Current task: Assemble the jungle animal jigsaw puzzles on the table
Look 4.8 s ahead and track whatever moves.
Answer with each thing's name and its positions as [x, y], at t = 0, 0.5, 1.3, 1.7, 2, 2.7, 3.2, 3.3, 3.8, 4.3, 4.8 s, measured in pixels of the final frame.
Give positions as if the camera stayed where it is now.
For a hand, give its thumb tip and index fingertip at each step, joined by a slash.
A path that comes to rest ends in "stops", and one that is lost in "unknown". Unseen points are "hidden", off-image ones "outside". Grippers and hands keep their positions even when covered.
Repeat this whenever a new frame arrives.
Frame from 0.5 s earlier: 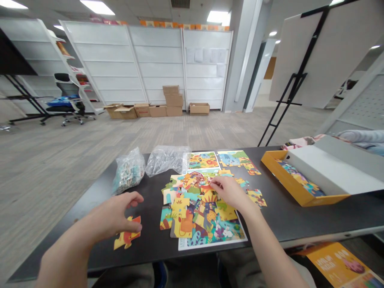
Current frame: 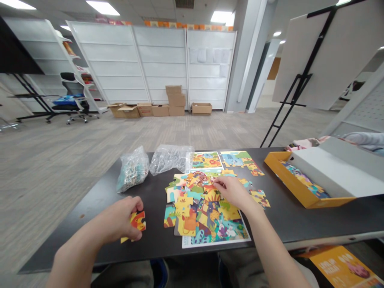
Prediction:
lion face puzzle piece: [136, 224] [146, 207] [207, 184] [211, 182] [211, 182] [211, 179] [213, 182] [214, 182] [249, 169] stops
left hand: [135, 232]/[140, 215] [150, 209]/[147, 202] [208, 190]/[207, 179] [205, 181]/[202, 176] [204, 179]/[202, 171] [205, 181]/[203, 171] [207, 182]/[204, 174] [207, 183]/[205, 175] [205, 181]/[201, 167] [199, 177]/[195, 164] [199, 176]/[195, 165]
right hand: [215, 184]/[215, 189] [215, 184]/[214, 189] [210, 184]/[211, 190] [213, 179]/[215, 178] [215, 178]/[215, 177] [217, 180]/[217, 173] [211, 188]/[207, 176] [211, 190]/[207, 179] [242, 175]/[238, 167] [246, 175]/[243, 169] [246, 175]/[243, 170]

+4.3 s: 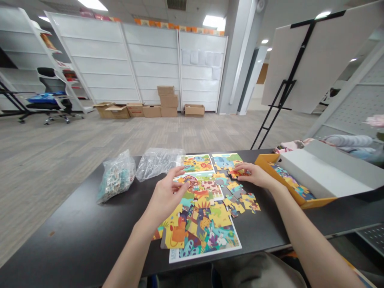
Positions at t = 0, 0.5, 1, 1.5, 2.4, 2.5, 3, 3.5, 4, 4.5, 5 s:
orange mane and yellow grass puzzle piece: [203, 199] [203, 199] [203, 199] [203, 199] [203, 199] [203, 199] [203, 199] [203, 199] [203, 199] [201, 194] [204, 191]
left hand: [189, 182]/[185, 169] [188, 181]/[185, 170] [187, 180]/[184, 171] [187, 182]/[184, 173] [186, 185]/[185, 176] [186, 186]/[185, 176] [183, 185]/[183, 179] [174, 219]/[178, 202] [187, 203]/[187, 195] [195, 194]/[198, 188] [199, 191]/[199, 185]
right hand: [238, 177]/[235, 172] [238, 178]/[235, 173] [239, 177]/[235, 173] [242, 172]/[237, 170] [238, 176]/[235, 172] [239, 175]/[236, 172] [241, 172]/[238, 168] [219, 174]/[216, 173] [202, 210]/[201, 191] [203, 197]/[198, 191] [207, 186]/[205, 180]

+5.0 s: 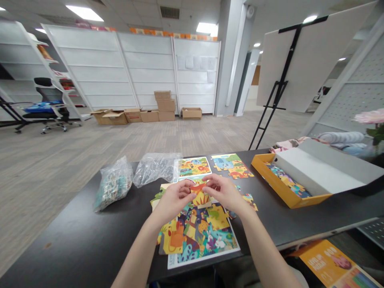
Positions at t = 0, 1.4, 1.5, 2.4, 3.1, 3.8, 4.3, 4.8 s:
orange mane and yellow grass puzzle piece: [200, 194] [206, 196] [206, 195] [207, 194] [246, 186] [244, 186] stops
left hand: [196, 194]/[197, 188] [202, 196]/[201, 189] [203, 195]/[202, 189] [206, 197]/[201, 191] [197, 195]/[195, 191] stops
right hand: [204, 189]/[202, 183] [217, 190]/[215, 186] [214, 190]/[212, 187] [212, 198]/[212, 193] [248, 184]/[248, 186] [246, 184]/[248, 186] [241, 182]/[242, 176] [237, 184]/[238, 179]

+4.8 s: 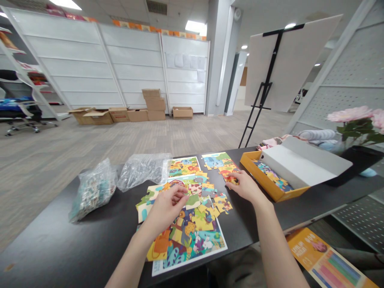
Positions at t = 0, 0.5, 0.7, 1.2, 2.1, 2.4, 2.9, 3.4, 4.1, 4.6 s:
green foliage puzzle piece: [193, 201] [193, 201] [193, 201] [193, 201] [193, 201] [193, 201] [191, 199] [193, 191] stops
left hand: [188, 197]/[188, 196] [188, 198]/[188, 197] [188, 198]/[188, 197] [188, 196]/[188, 196] [181, 196]/[181, 195] [185, 202]/[186, 194] [190, 206]/[189, 193] [187, 193]/[188, 188] [188, 197]/[186, 185] [187, 197]/[186, 185]
right hand: [227, 182]/[228, 177] [229, 183]/[228, 176] [228, 182]/[228, 177] [228, 179]/[228, 178] [216, 183]/[216, 182] [215, 185]/[212, 184] [214, 184]/[212, 184] [201, 193]/[200, 191] stops

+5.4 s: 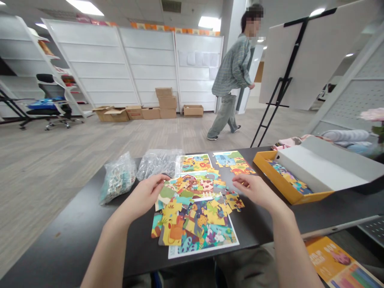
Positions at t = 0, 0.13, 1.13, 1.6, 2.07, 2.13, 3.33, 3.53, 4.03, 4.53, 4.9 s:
green foliage puzzle piece: [166, 193] [159, 197] [154, 200] stops
orange lion body puzzle piece: [175, 231] [175, 231] [173, 230] [179, 229] [193, 207] [196, 199] [238, 170] [254, 171] [254, 178] stops
left hand: [165, 184]/[170, 182] [158, 188]/[162, 188] [171, 241]/[177, 223] [180, 244]/[187, 222] [200, 216]/[204, 197] [202, 207]/[204, 190] [202, 188]/[200, 185] [200, 188]/[198, 186] [200, 189]/[199, 187] [201, 191]/[200, 189] [201, 191]/[201, 189]
right hand: [234, 183]/[232, 184] [231, 184]/[230, 186] [226, 183]/[226, 186] [226, 184]/[226, 186] [222, 188]/[220, 189] [217, 194]/[216, 192] [239, 170]/[239, 165] [259, 169]/[260, 168] [260, 175]/[260, 174] [255, 179]/[259, 178] [254, 180]/[257, 178]

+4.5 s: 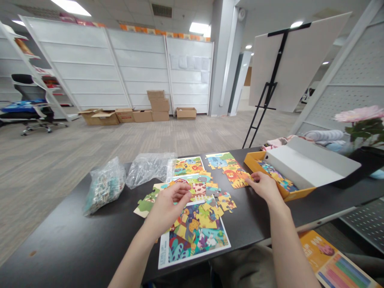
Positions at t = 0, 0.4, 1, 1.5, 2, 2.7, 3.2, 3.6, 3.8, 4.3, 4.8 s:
left hand: [193, 194]/[192, 192] [192, 194]/[193, 193] [194, 196]/[194, 195] [193, 197]/[195, 194] [193, 197]/[194, 194] [193, 195]/[194, 194] [186, 193]/[188, 192] [173, 193]/[176, 190] [170, 194]/[173, 191] [166, 217]/[165, 211] [169, 230]/[170, 208]
right hand: [247, 179]/[251, 179] [245, 180]/[248, 178] [243, 178]/[244, 175] [240, 179]/[241, 174] [250, 177]/[245, 174] [245, 179]/[244, 178] [245, 174]/[244, 173] [221, 180]/[219, 180] [213, 186]/[213, 185] [214, 187]/[213, 185] [213, 197]/[212, 190]

